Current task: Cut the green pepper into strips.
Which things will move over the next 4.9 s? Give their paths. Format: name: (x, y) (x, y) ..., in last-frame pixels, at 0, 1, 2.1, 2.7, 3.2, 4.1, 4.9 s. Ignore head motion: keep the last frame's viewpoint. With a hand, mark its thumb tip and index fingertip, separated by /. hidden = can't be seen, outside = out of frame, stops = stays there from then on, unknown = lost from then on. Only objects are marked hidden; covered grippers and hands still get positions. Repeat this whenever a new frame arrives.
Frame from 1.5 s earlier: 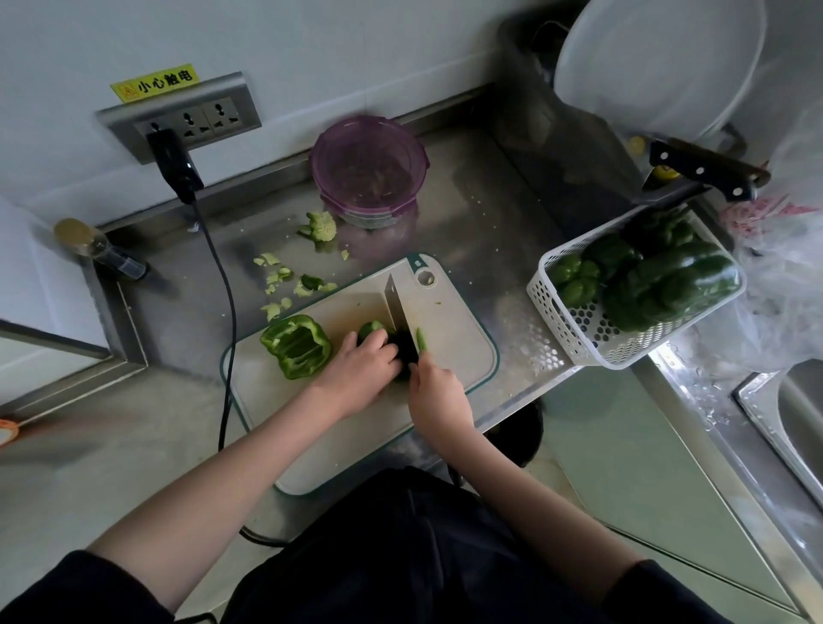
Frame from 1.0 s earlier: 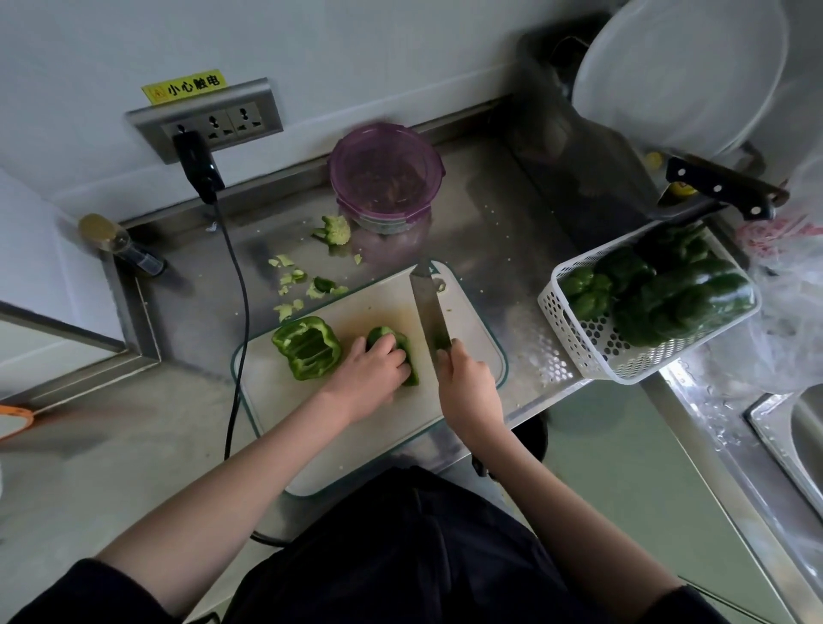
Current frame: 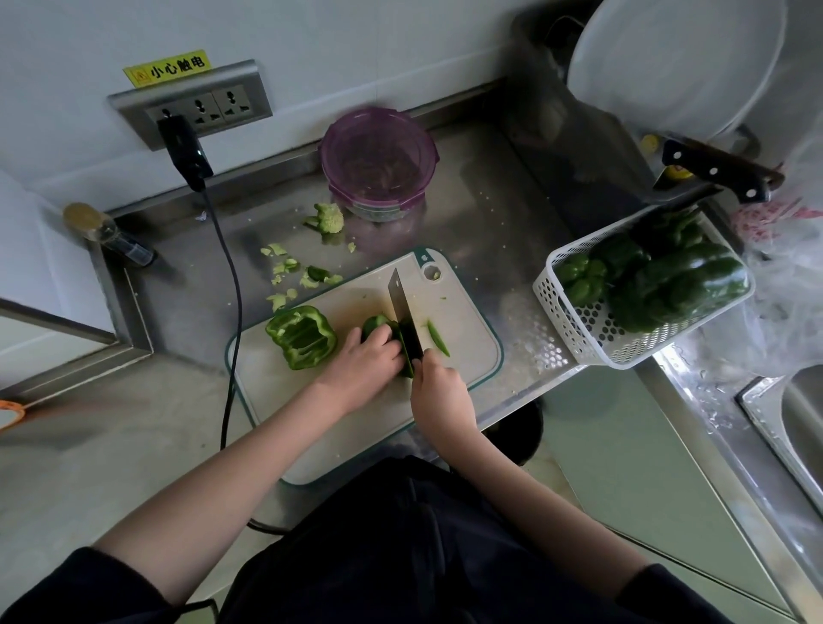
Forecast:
kitchen cleaver with black handle: (405, 319) (419, 308) (417, 308) (399, 316) (391, 323) (381, 321) (405, 315)
green pepper half: (386, 340) (386, 342) (380, 355) (389, 357) (381, 353) (379, 350) (367, 364)
left hand: (370, 384)/(379, 375) (372, 387)/(378, 373) (378, 386)/(376, 366) (376, 376)/(384, 341) (361, 401)/(374, 359) (357, 398)/(373, 363) (370, 388)/(358, 330)
right hand: (421, 364)/(425, 376) (431, 346)/(438, 364) (428, 342)/(431, 368) (414, 354)/(419, 375) (407, 365)/(410, 381) (406, 366)/(406, 376) (418, 344)/(425, 373)

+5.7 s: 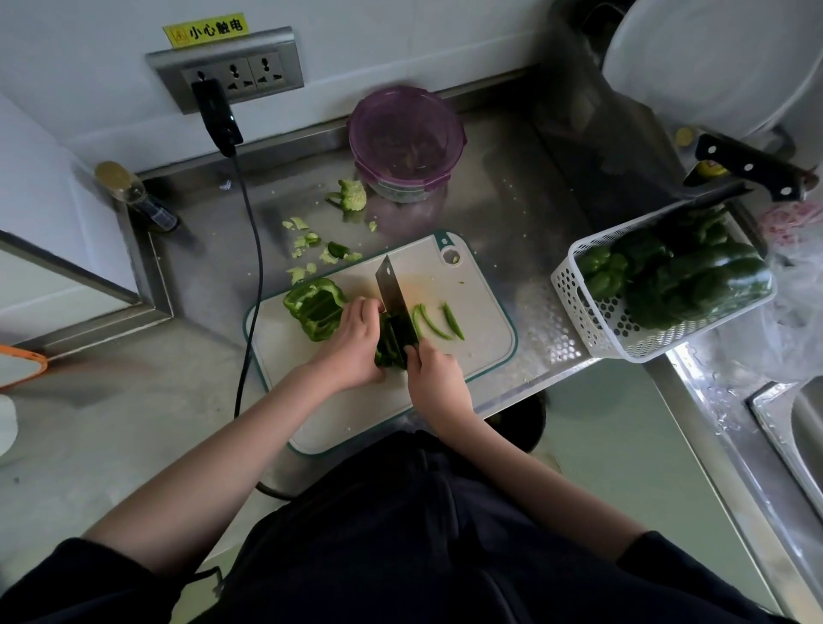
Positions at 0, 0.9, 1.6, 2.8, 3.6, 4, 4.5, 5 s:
kitchen cleaver with black handle: (395, 304) (420, 303) (397, 306) (403, 294) (407, 303) (404, 299) stops
left hand: (385, 370)/(379, 307) (389, 367)/(376, 306) (384, 369)/(371, 302) (382, 367)/(367, 299) (387, 361)/(379, 304) (391, 359)/(380, 301) (394, 356)/(381, 301) (387, 361)/(382, 302)
right hand: (412, 345)/(415, 365) (430, 336)/(433, 360) (414, 340)/(417, 365) (417, 317)/(418, 334) (422, 331)/(426, 355) (420, 333)/(424, 357) (415, 330)/(419, 356) (411, 335)/(413, 357)

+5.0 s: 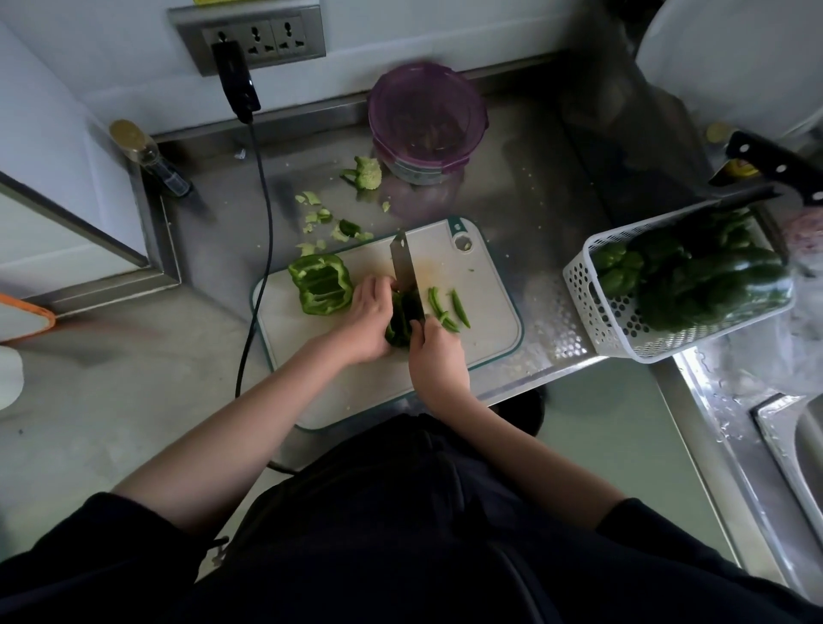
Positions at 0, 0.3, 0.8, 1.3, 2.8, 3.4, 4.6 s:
kitchen cleaver with black handle: (406, 279) (402, 281) (400, 276) (433, 276) (410, 285) stops
green pepper half: (399, 320) (397, 323) (388, 336) (393, 327) (404, 330) (401, 340) (388, 328)
left hand: (391, 343)/(390, 284) (381, 341)/(388, 292) (387, 356)/(377, 309) (405, 362)/(381, 294) (386, 319)/(377, 300) (378, 334)/(380, 328) (378, 308)/(363, 305)
right hand: (417, 318)/(417, 340) (413, 316)/(414, 333) (413, 312)/(413, 330) (442, 299)/(439, 317) (422, 327)/(423, 345) (422, 323)/(423, 344) (418, 313)/(421, 337)

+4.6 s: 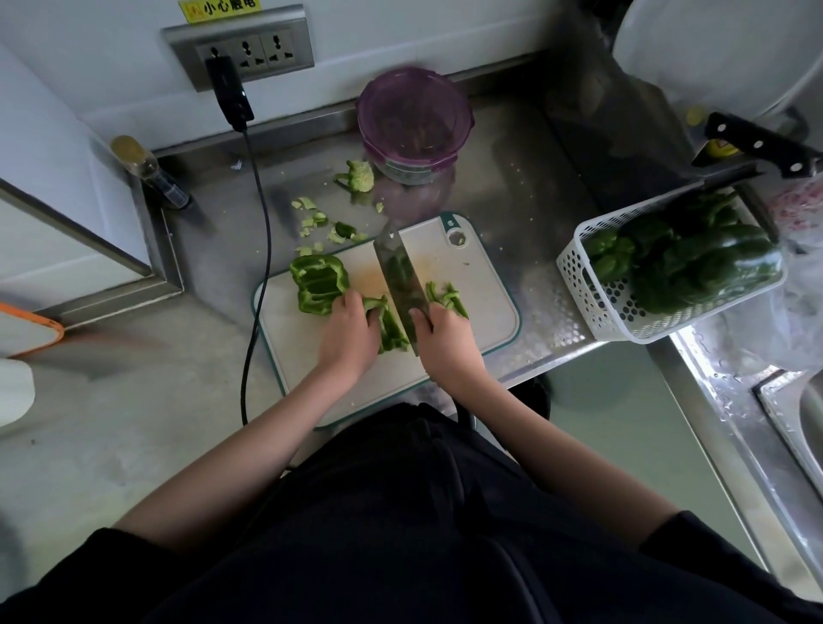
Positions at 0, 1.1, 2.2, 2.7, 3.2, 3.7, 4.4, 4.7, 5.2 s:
kitchen cleaver with black handle: (403, 284) (407, 278) (400, 277) (414, 282) (414, 287) (403, 286) (435, 275) (411, 282) (401, 287)
right hand: (416, 306)/(420, 329) (422, 296)/(429, 316) (414, 310)/(416, 331) (429, 313)/(434, 339) (429, 324)/(434, 347) (419, 325)/(422, 347) (446, 301)/(446, 325) (425, 308)/(430, 336) (419, 326)/(425, 352)

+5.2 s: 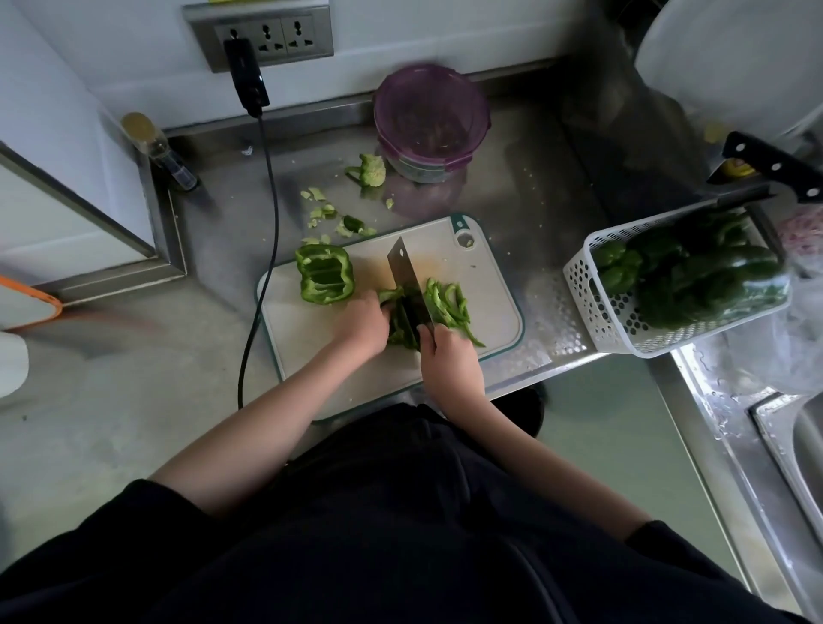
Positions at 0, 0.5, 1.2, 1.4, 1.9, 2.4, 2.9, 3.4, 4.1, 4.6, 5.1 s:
kitchen cleaver with black handle: (408, 284) (402, 271) (420, 279) (417, 283) (409, 279) (405, 278) (400, 276) (389, 271) (469, 244) (429, 280) (414, 284)
right hand: (423, 325)/(428, 351) (418, 306)/(418, 332) (433, 311)/(442, 345) (431, 322)/(437, 353) (420, 319)/(424, 347) (416, 316)/(417, 342) (412, 310)/(413, 331) (405, 303)/(408, 324) (477, 275)/(480, 303) (439, 310)/(435, 333) (420, 320)/(425, 351)

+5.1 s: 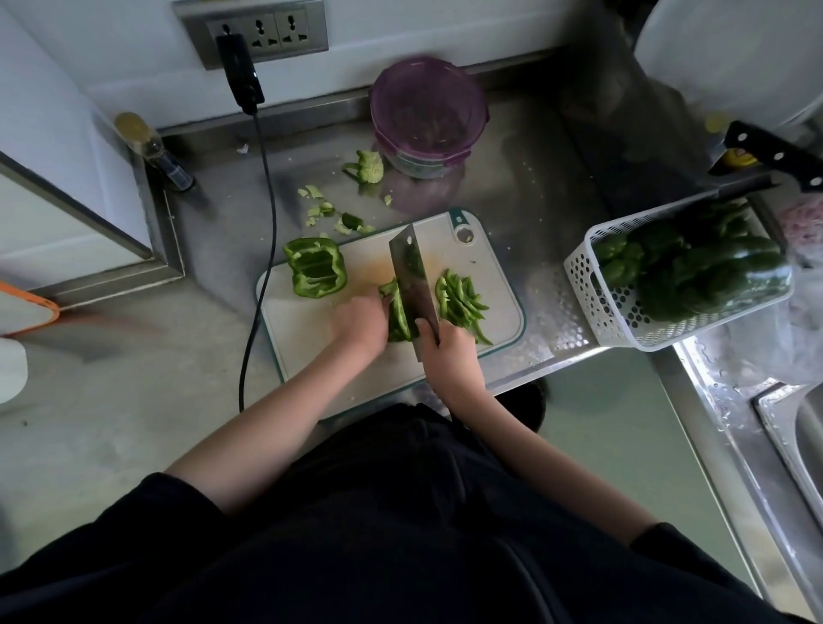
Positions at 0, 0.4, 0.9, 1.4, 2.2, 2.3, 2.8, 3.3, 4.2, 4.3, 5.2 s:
kitchen cleaver with black handle: (414, 282) (408, 277) (403, 277) (395, 263) (407, 268) (433, 265) (433, 274) (422, 270) (411, 276) stops
left hand: (383, 290)/(371, 295) (377, 292)/(370, 298) (377, 293)/(374, 299) (373, 300)/(370, 304) (385, 293)/(368, 303) (391, 288)/(370, 298) (401, 287)/(371, 301) (389, 280)/(379, 287) (382, 289)/(382, 282) stops
right hand: (421, 318)/(426, 349) (419, 318)/(423, 346) (417, 317)/(417, 341) (407, 299)/(406, 322) (423, 299)/(426, 319) (442, 299)/(445, 315) (447, 315)/(455, 287) (435, 299)/(441, 306) (424, 320)/(433, 319) (424, 320)/(435, 321) (420, 320)/(429, 319)

